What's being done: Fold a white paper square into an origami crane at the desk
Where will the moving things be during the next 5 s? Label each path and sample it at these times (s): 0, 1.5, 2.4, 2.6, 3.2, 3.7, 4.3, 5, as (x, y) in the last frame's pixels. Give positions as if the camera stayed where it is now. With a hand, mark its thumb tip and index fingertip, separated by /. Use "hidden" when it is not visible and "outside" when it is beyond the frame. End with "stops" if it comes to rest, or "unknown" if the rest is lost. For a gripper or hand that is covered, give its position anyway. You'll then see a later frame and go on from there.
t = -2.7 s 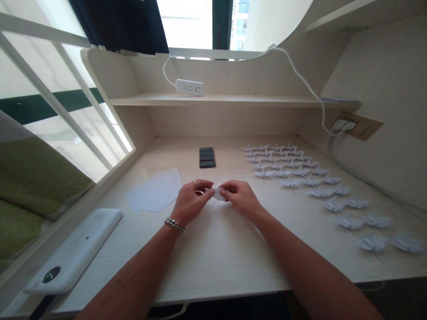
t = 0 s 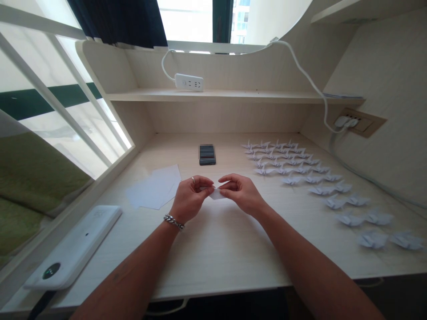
left hand: (215, 188)/(212, 185) (216, 190)/(212, 186) (215, 189)/(212, 186) (218, 195)/(217, 193) (216, 190)/(215, 186) stops
right hand: (219, 192)/(218, 183) (218, 193)/(216, 195) (220, 190)/(217, 193) (220, 194)/(218, 198) (221, 193)/(219, 196) (221, 183)/(220, 185) (221, 186)/(223, 181) (219, 189)/(217, 188)

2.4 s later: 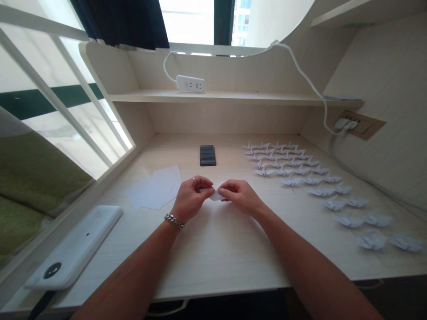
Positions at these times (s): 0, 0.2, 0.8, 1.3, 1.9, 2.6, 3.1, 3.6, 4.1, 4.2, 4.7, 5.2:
partly folded white origami paper: (216, 195) (219, 199) (218, 195) (218, 184) (220, 185) (215, 190) (219, 193) stops
left hand: (216, 190)/(212, 186) (219, 195)/(218, 193) (216, 191)/(216, 187) (221, 190)/(216, 190) (219, 189)/(217, 188) (220, 190)/(218, 189) (219, 191)/(217, 189) (218, 192)/(218, 191) (219, 192)/(219, 189) (218, 190)/(218, 187) stops
right hand: (220, 191)/(218, 193) (220, 195)/(219, 199) (222, 193)/(220, 196) (222, 183)/(220, 186) (221, 187)/(224, 181) (219, 190)/(218, 189) stops

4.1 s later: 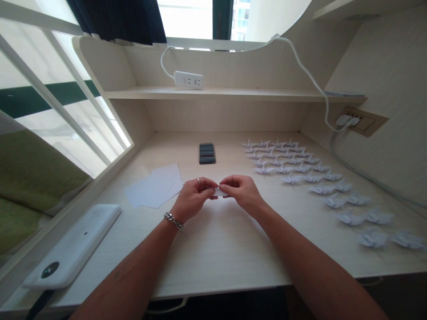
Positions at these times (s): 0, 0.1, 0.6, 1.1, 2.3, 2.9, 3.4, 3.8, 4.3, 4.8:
right hand: (218, 187)/(219, 186) (218, 186)/(219, 186) (217, 186)/(218, 186) (217, 189)/(219, 186) (220, 193)/(221, 191) (218, 194)/(218, 190) (221, 193)/(220, 190) (221, 195)/(220, 192) (224, 190)/(222, 187) (231, 179)/(227, 177)

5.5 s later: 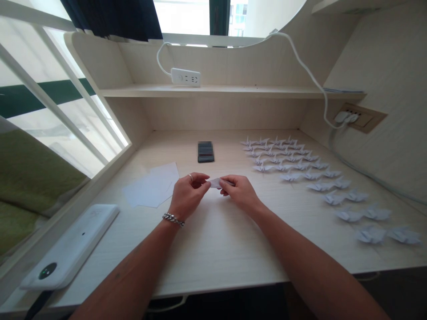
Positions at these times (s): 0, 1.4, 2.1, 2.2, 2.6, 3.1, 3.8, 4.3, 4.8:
partly folded white origami paper: (216, 183) (219, 192) (215, 190) (215, 190) (215, 189) (214, 190) (216, 193) (216, 195) (218, 197)
left hand: (211, 183)/(209, 179) (215, 191)/(216, 190) (217, 189)/(214, 184) (216, 187)/(213, 183) (215, 186)/(213, 183) (214, 186)/(211, 184) (215, 187)/(211, 184) (215, 190)/(215, 187) (214, 195)/(217, 199)
right hand: (219, 182)/(215, 183) (216, 187)/(215, 188) (216, 188)/(215, 186) (215, 189)/(216, 185) (215, 188)/(217, 187) (217, 189)/(215, 188) (221, 191)/(215, 194) (219, 190)/(218, 194) (220, 192)/(219, 196)

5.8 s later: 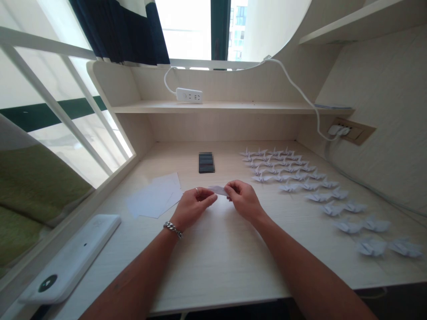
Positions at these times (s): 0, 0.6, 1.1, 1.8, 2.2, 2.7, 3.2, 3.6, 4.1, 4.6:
left hand: (216, 196)/(215, 197) (215, 193)/(214, 194) (215, 197)/(217, 197) (216, 195)/(212, 193) (216, 195)/(213, 195) (215, 196)/(216, 196) (219, 196)/(224, 193) (218, 194)/(215, 190) stops
right hand: (225, 188)/(224, 192) (219, 193)/(219, 193) (217, 197)/(217, 198) (218, 195)/(217, 195) (219, 195)/(218, 195) (217, 195)/(215, 194) (219, 189)/(219, 187) (221, 188)/(221, 189) (218, 190)/(219, 189) (216, 192)/(216, 193)

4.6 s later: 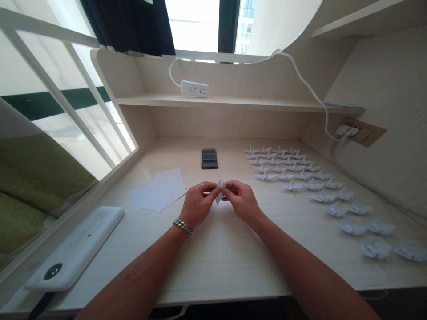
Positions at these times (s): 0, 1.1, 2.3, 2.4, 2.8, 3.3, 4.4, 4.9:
partly folded white origami paper: (220, 190) (222, 197) (222, 198) (223, 197) (224, 187) (216, 192) (217, 194) (220, 186)
left hand: (221, 188)/(221, 189) (225, 193)/(222, 198) (225, 195)/(222, 201) (226, 194)/(222, 201) (222, 190)/(219, 195) (222, 191)/(216, 189) (217, 185)/(213, 192) (210, 178)/(206, 181)
right hand: (220, 188)/(220, 189) (223, 185)/(224, 189) (222, 187)/(224, 193) (222, 189)/(225, 195) (224, 185)/(225, 188) (215, 194)/(216, 203) (213, 195)/(214, 202) (217, 188)/(216, 196)

